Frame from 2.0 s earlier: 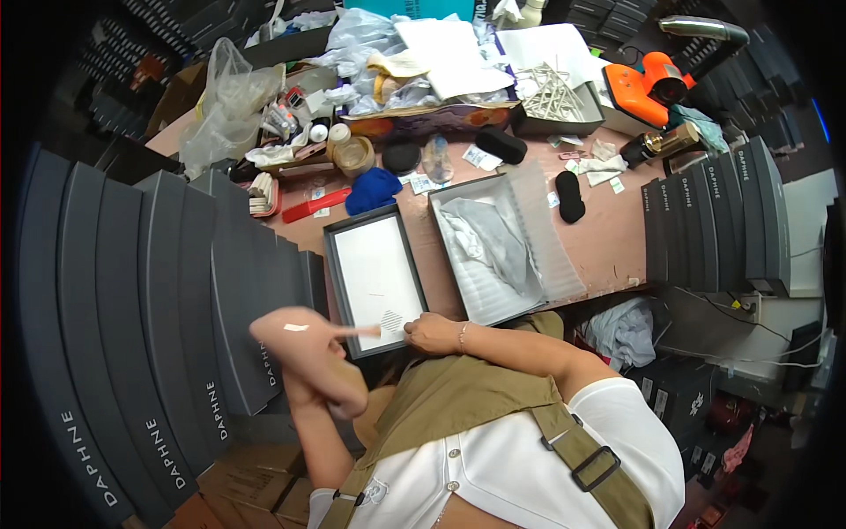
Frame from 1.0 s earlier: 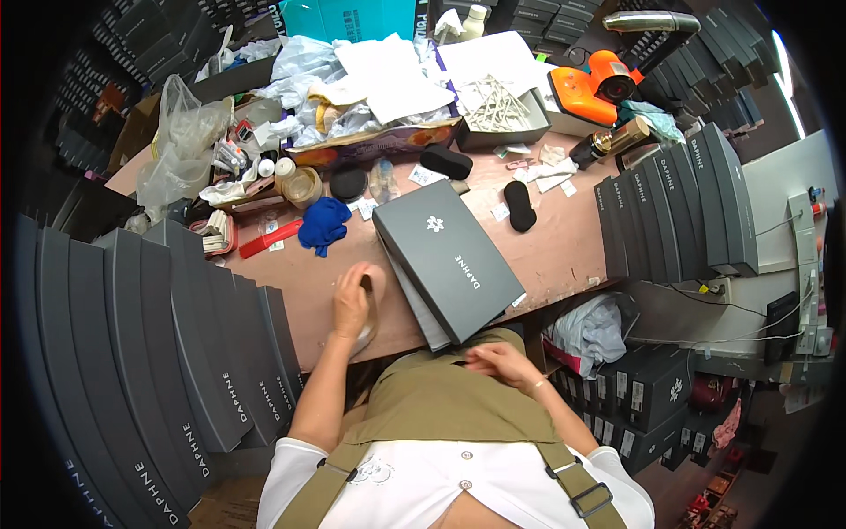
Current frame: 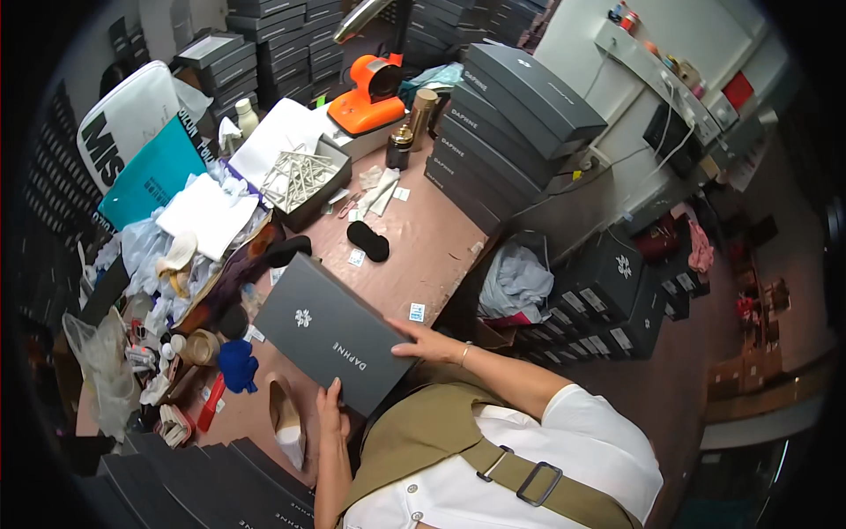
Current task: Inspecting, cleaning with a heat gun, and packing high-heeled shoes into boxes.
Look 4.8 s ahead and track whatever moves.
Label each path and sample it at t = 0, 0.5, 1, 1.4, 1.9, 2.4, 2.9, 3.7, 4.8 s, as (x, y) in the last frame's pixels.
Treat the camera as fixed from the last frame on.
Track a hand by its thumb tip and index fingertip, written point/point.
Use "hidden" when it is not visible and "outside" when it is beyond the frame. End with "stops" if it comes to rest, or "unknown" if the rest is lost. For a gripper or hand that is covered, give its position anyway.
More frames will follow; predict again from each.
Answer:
nude patent high-heeled shoe: (287, 423) (287, 423) (287, 423) (327, 320) (377, 252) (389, 218) (379, 218) (326, 122) (325, 67)
dark grey DAPHNE shoebox lid: (333, 333) (613, 33) (563, 52) stops
grey shoebox base with white wrapping: (336, 346) (574, 52) (545, 77) stops
left hand: (339, 378)/(336, 369) (366, 342)/(357, 330) (277, 418)/(289, 404) (344, 331)/(354, 313) (385, 294)/(385, 284) (405, 249)/(393, 251) (376, 237)/(379, 242) (313, 140)/(318, 146) (299, 84)/(310, 86)
right hand: (397, 346)/(390, 316) (671, 104)/(641, 97) (585, 196)/(548, 164) (387, 260)/(363, 262) (377, 235)/(360, 231) (380, 216)/(362, 221) (364, 207)/(351, 214) (341, 123)/(342, 109) (341, 94)/(330, 101)

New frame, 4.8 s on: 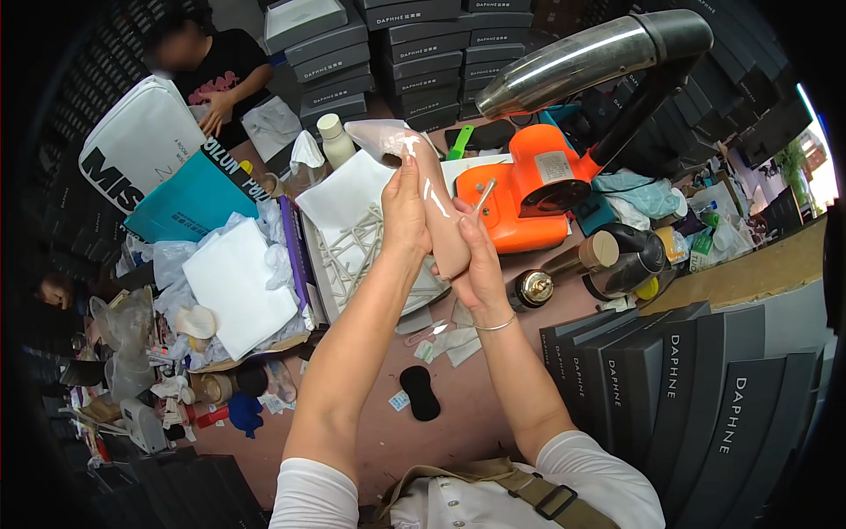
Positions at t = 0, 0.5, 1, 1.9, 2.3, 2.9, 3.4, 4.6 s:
nude patent high-heeled shoe: (434, 196) (437, 192) (434, 193) (433, 185) (433, 191) (434, 194) (445, 180) (450, 208)
left hand: (407, 155)/(430, 158) (419, 150)/(439, 157) (420, 153)/(436, 160) (415, 143)/(438, 149) (416, 148)/(439, 152) (415, 146)/(437, 154) (459, 179)/(463, 171) (456, 226)/(459, 205)
right hand: (470, 218)/(454, 201) (476, 215)/(452, 202) (478, 203)/(448, 192) (476, 197)/(450, 182) (476, 203)/(452, 187) (473, 211)/(455, 194) (483, 203)/(467, 186) (462, 153)/(460, 144)

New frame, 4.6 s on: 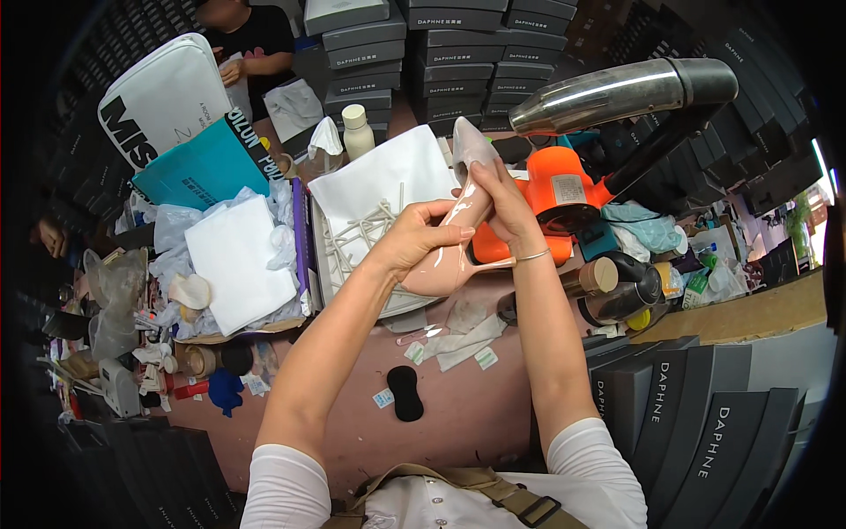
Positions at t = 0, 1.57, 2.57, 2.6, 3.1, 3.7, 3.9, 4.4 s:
nude patent high-heeled shoe: (463, 214) (454, 189) (445, 191) (443, 192) (447, 184) stops
left hand: (466, 232)/(471, 213) (461, 185)/(468, 170) (455, 203)/(461, 184) stops
right hand: (480, 163)/(477, 154) (463, 122)/(453, 131) (455, 152)/(452, 150) (457, 152)/(452, 148) (458, 157)/(468, 132) stops

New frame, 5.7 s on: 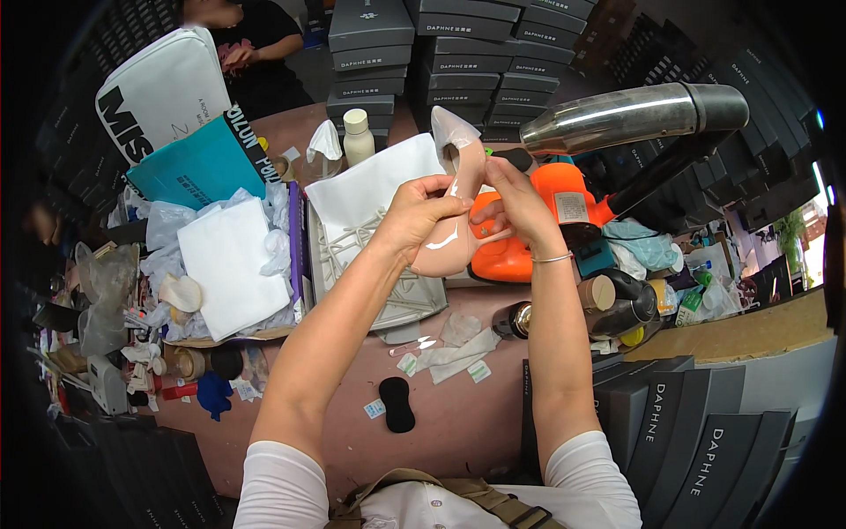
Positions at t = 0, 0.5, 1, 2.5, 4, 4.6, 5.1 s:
nude patent high-heeled shoe: (457, 198) (472, 211) (465, 217) (469, 212) (472, 208) stops
left hand: (469, 203)/(466, 185) (482, 224)/(487, 201) (474, 217)/(483, 195) (480, 192)/(484, 186) (481, 191)/(488, 182) (466, 188)/(481, 181) (444, 164)/(489, 173)
right hand: (490, 164)/(482, 161) (498, 150)/(477, 155) (479, 148)/(456, 159) (478, 137)/(449, 157) (489, 132)/(457, 150) (491, 135)/(460, 159) (493, 129)/(463, 154)

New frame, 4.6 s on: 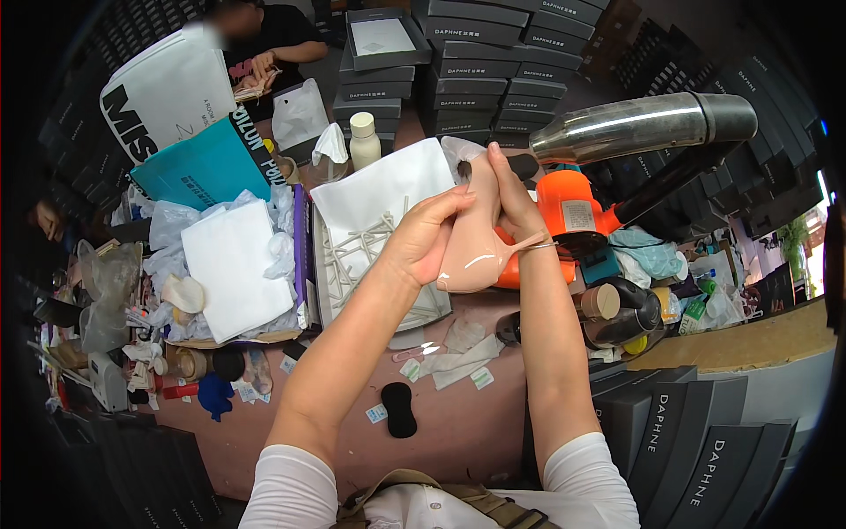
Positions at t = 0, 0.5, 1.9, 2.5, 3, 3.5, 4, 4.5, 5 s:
nude patent high-heeled shoe: (477, 218) (481, 214) (485, 210) (383, 450) (375, 518) (364, 525) stops
left hand: (470, 195)/(484, 188) (447, 171)/(493, 180) (451, 172)/(495, 177) (381, 480)/(393, 450) outside/(383, 522) outside/(377, 521) outside/(372, 514) outside/(374, 519) outside
right hand: (495, 142)/(464, 165) (497, 135)/(467, 160) (498, 130)/(470, 156) (400, 466)/(406, 400) outside/(397, 480) (364, 522)/(380, 482) (363, 519)/(374, 478) (365, 511)/(365, 478) outside/(370, 493)

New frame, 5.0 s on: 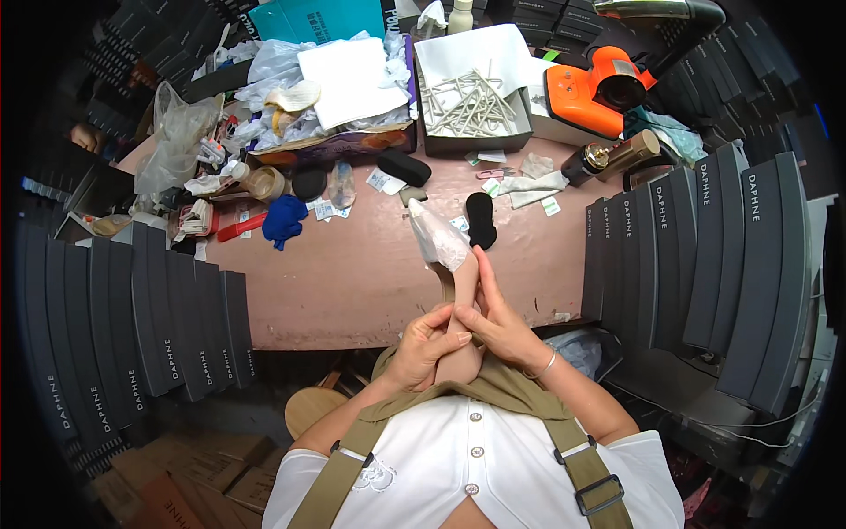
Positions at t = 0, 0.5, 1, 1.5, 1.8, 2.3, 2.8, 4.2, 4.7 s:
nude patent high-heeled shoe: (459, 294) (455, 293) (450, 294) (447, 296) (448, 293) (446, 288) (445, 299) (451, 274) (457, 302)
left hand: (468, 337)/(475, 310) (463, 335)/(470, 305) (461, 330)/(466, 299) (456, 328)/(461, 298) (453, 327)/(457, 297) (448, 317)/(447, 277) (426, 300)/(441, 286) (405, 264)/(410, 251) (461, 318)/(468, 303)
right hand: (466, 295)/(473, 251) (458, 299)/(467, 252) (455, 285)/(466, 246) (444, 282)/(455, 242) (448, 294)/(457, 250) (477, 238)/(462, 224) (469, 234)/(453, 225) (498, 239)/(504, 215) (473, 283)/(488, 239)

